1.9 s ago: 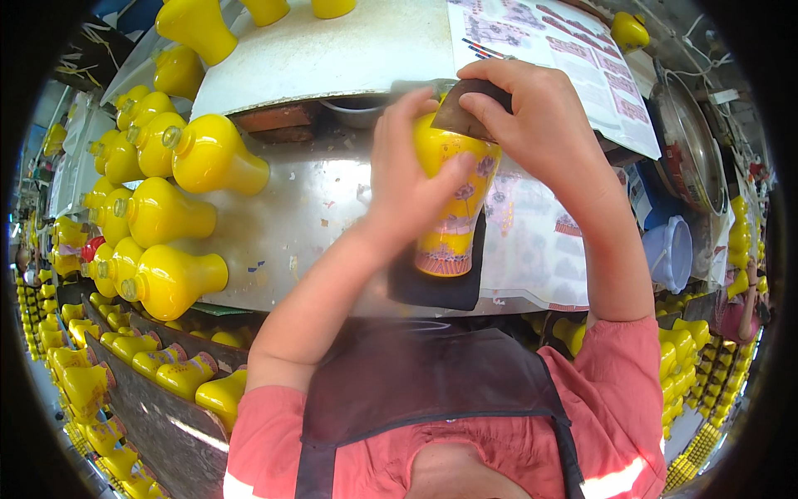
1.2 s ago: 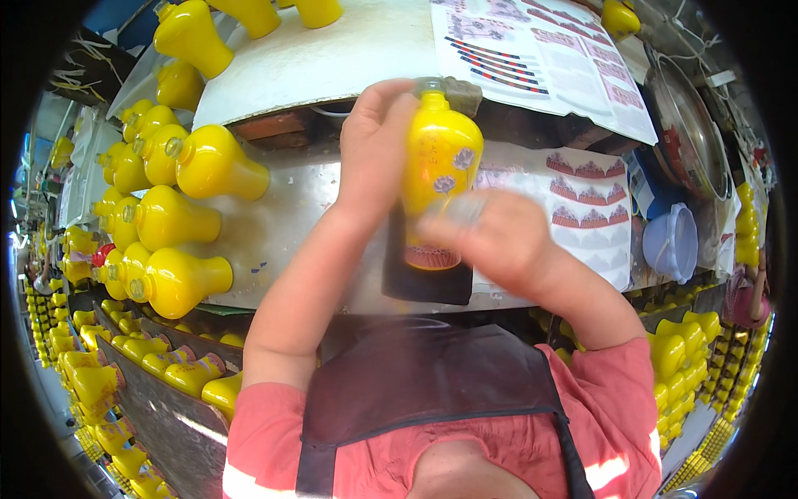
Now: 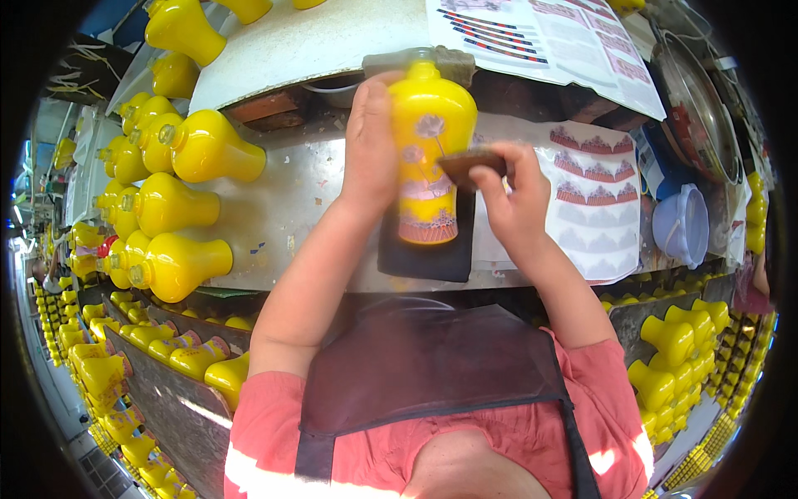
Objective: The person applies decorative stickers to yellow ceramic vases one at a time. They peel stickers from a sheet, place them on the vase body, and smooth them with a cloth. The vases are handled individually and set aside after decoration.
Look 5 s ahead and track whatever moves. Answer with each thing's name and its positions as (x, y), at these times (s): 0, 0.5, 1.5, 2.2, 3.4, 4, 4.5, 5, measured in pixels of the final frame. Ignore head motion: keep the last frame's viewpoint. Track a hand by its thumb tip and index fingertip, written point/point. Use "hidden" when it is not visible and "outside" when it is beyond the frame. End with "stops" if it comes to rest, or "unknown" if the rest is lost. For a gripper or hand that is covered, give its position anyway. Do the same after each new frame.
dark brown flat scraper: (471, 166) (486, 100) (441, 81) (429, 179) (505, 179) (483, 222) (507, 205) (540, 138)
left hand: (378, 86)/(405, 76) (411, 102)/(395, 71) (440, 125)/(400, 78) (397, 79)/(403, 71) (357, 94)/(409, 93) (379, 102)/(420, 92) (438, 148)/(390, 92) (438, 154)/(383, 93)
right hand: (476, 173)/(490, 155) (480, 118)/(492, 89) (442, 73)/(436, 51) (438, 220)/(418, 209) (507, 137)/(493, 126) (457, 173)/(476, 118) (488, 141)/(486, 120) (551, 86)/(542, 69)

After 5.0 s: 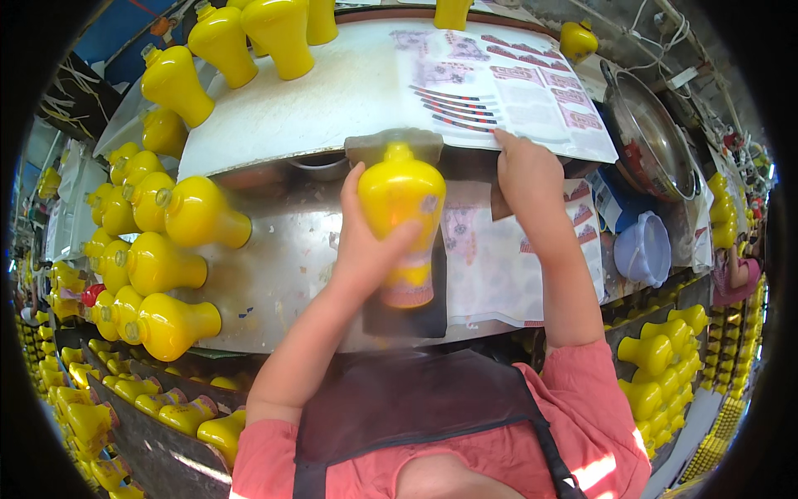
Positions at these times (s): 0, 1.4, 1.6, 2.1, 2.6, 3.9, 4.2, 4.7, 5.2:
yellow ceramic vase with floral decals: (403, 218) (406, 219) (401, 222) (405, 220) (412, 240) (418, 260) stops
dark brown flat scraper: (501, 200) (512, 209) (484, 220) (455, 210) (469, 261) (505, 249) (493, 279) (493, 289) (497, 290)
narrow dark patterned decal strip: (466, 126) (454, 160) (404, 168) (409, 160) (426, 191) (431, 223) (426, 226) (419, 240) (426, 241)
left hand: (412, 226)/(360, 168) (364, 189)/(377, 164) (344, 177)/(368, 153) (383, 157)/(377, 166) (398, 190)/(388, 188) (399, 219)/(396, 217) (406, 225)/(392, 219) (388, 229)/(390, 219) (396, 220)/(393, 213)
right hand: (510, 150)/(502, 134) (461, 141)/(461, 151) (413, 141)/(416, 153) (426, 155)/(430, 163) (452, 194)/(459, 195) (467, 185)/(448, 160) (449, 230)/(433, 207) (441, 242)/(432, 214) (446, 243)/(437, 211)

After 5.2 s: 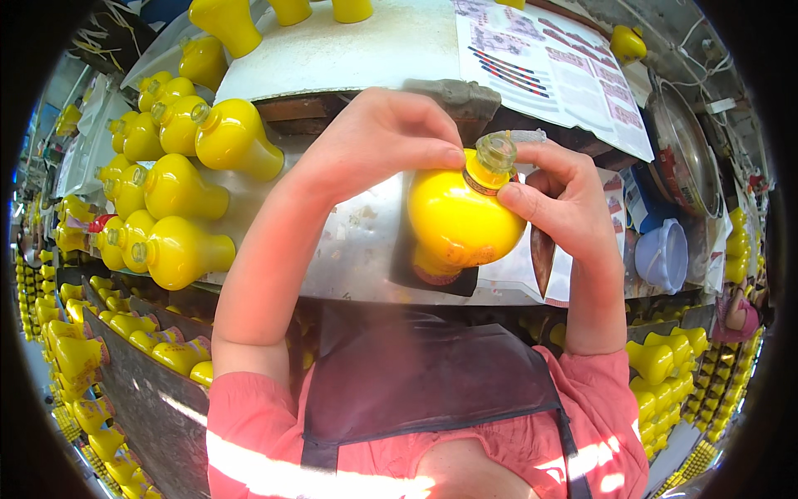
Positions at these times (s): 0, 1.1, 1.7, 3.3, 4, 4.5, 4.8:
dark brown flat scraper: (542, 247) (539, 250) (535, 255) (525, 250) (529, 243) (512, 264) (513, 261)
narrow dark patterned decal strip: (479, 186) (481, 188) (494, 175) (461, 200) (472, 187) stops
left hand: (452, 160)/(450, 153) (459, 185)/(477, 152) (494, 160)/(485, 127) (459, 169)/(461, 145) (449, 184)/(467, 131) (456, 185)/(472, 129) (455, 185)/(475, 134)
right hand: (501, 190)/(492, 161) (497, 185)/(505, 171) (505, 179)/(507, 180) (508, 174)/(498, 158) (502, 173)/(496, 157) (496, 186)/(496, 180) (493, 180)/(495, 176)

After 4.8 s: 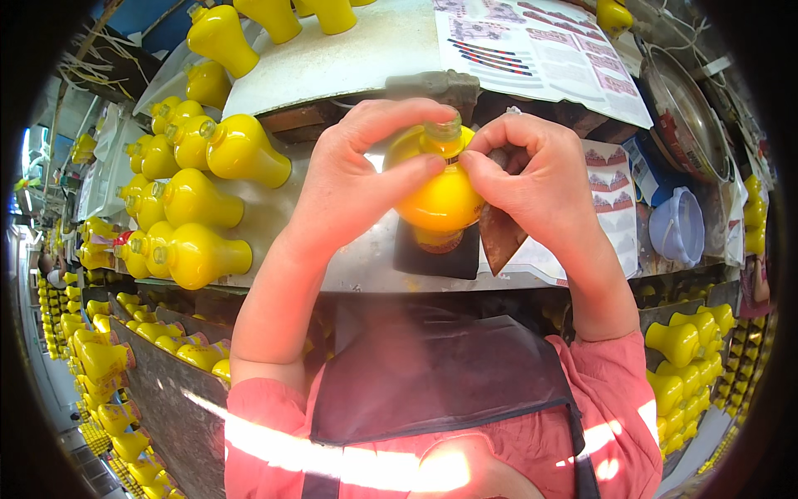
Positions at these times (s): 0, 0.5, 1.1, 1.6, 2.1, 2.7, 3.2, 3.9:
yellow ceramic vase with floral decals: (438, 190) (447, 184) (433, 176) (437, 170) (433, 170) (438, 165) (436, 166) (433, 177)
dark brown flat scraper: (501, 235) (531, 219) (508, 194) (507, 191) (505, 188) (508, 185) (506, 183) (483, 221)
narrow dark patterned decal strip: (451, 160) (452, 155) (436, 138) (425, 128) (433, 129) (439, 122) (431, 121) hidden
left hand: (431, 164)/(443, 115) (446, 140)/(443, 115) (422, 143)/(431, 97) (438, 136)/(418, 78) (418, 134)/(417, 81) (426, 121)/(420, 68) (418, 122)/(424, 68) (444, 102)/(436, 100)
right hand: (469, 156)/(475, 154) (494, 140)/(486, 135) (455, 128)/(453, 120) (460, 113)/(449, 116) (454, 120)/(446, 116) (461, 104)/(452, 106) (451, 118)/(462, 115) (464, 151)/(447, 135)

